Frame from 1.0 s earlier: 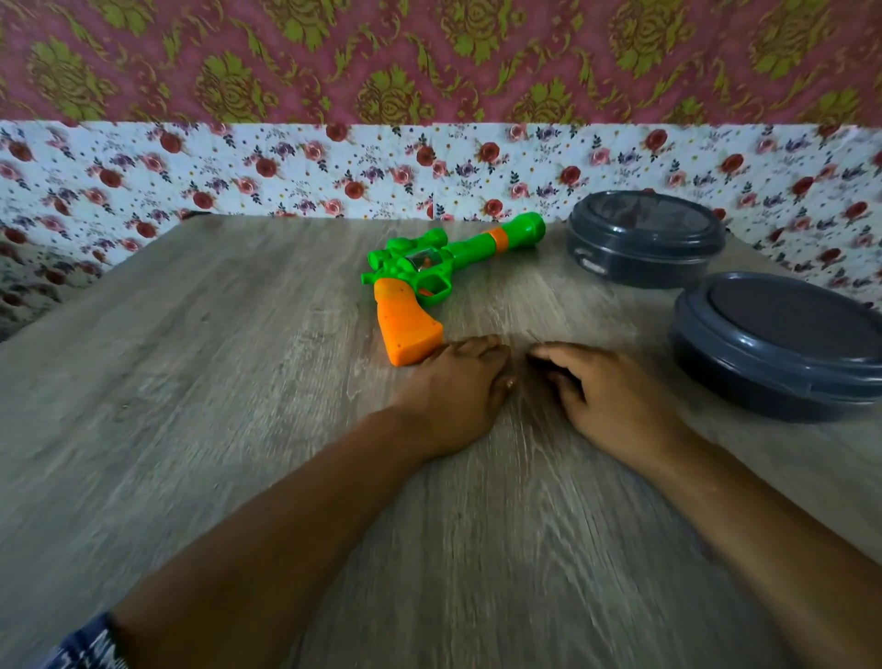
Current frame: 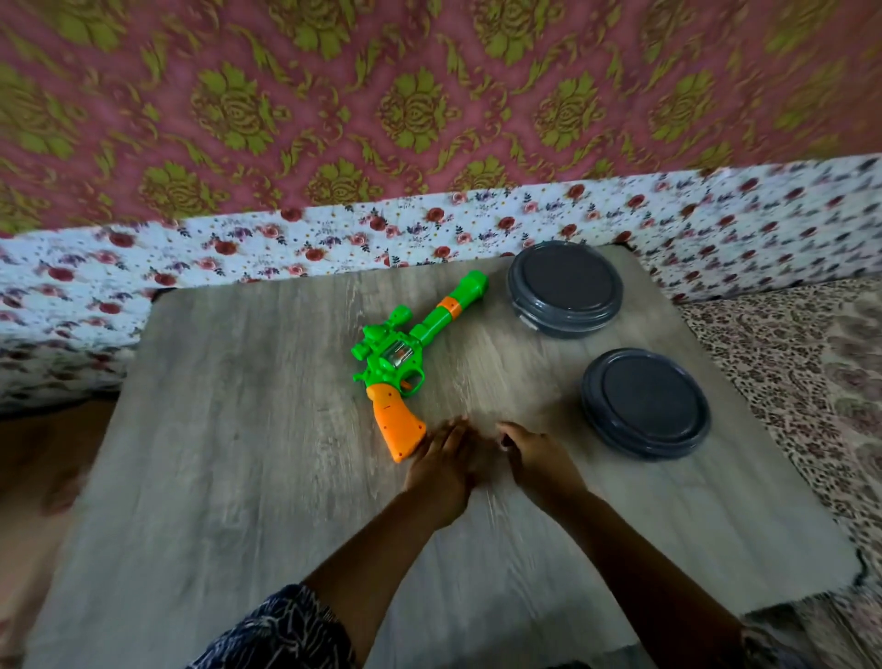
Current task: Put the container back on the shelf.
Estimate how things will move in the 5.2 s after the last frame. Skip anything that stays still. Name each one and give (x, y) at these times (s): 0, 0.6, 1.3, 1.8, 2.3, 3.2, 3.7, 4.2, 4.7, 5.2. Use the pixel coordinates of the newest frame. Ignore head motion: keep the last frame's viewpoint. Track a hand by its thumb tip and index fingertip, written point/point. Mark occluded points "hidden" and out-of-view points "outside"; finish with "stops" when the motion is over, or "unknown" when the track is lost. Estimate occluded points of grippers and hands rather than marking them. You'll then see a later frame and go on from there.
clear round container with grey lid: (565, 287) (565, 287) (566, 286) (550, 299) (393, 343) (132, 492) outside outside outside outside
dark grey round lidded container: (645, 403) (637, 405) (625, 417) (620, 431) (506, 499) (379, 496) (191, 558) outside outside outside
left hand: (475, 468)/(473, 419) (513, 426)/(494, 392) (567, 294)/(561, 323) (546, 309)/(538, 320) (366, 385)/(369, 398) (96, 567)/(105, 569) outside outside outside outside
right hand: (499, 437)/(494, 422) (678, 375)/(675, 357) (667, 355)/(668, 377) (666, 369)/(661, 395) (554, 441)/(556, 479) (416, 433)/(426, 469) (207, 483)/(221, 514) outside outside outside

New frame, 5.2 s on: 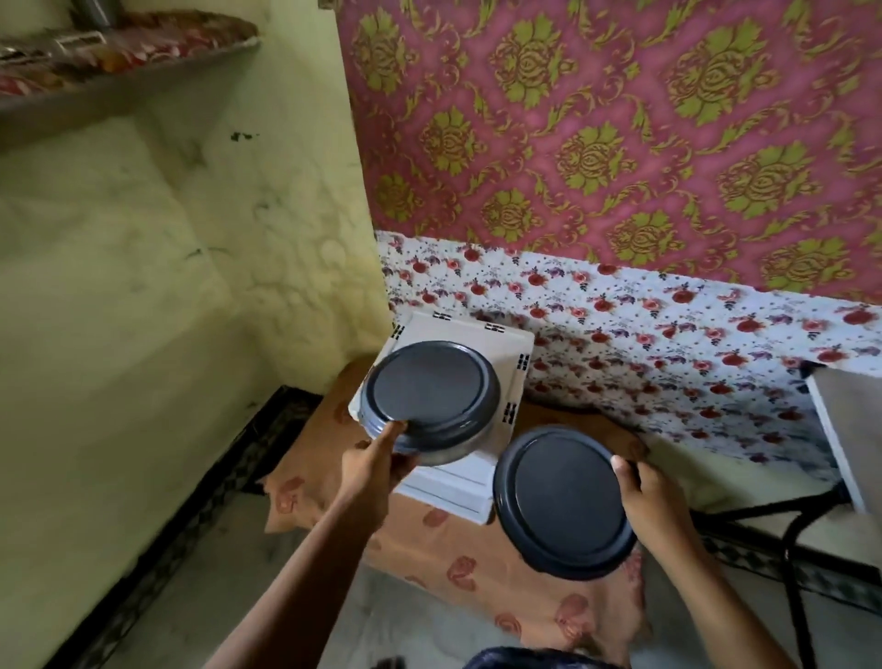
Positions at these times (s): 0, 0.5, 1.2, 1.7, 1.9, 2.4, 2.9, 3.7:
clear round container with grey lid: (430, 400) (448, 363) stops
dark grey round lidded container: (565, 502) (493, 529) (438, 532) (441, 475) (450, 465) (450, 462) (442, 463) (442, 463)
small black screwdriver: hidden hidden hidden (477, 520) (470, 510) (471, 498) (397, 464) hidden
left hand: (407, 419)/(404, 434) (425, 383)/(421, 394) (397, 506)/(387, 503) (410, 474)/(401, 471) (421, 467)/(415, 457) (417, 467)/(414, 453) (352, 448)/(344, 418) (357, 439)/(350, 384)
right hand: (614, 455)/(617, 485) (553, 506)/(537, 530) (496, 544)/(476, 561) (470, 508)/(476, 505) (463, 494)/(473, 482) (464, 486)/(470, 473) (387, 459)/(391, 456) (387, 378)/(404, 387)

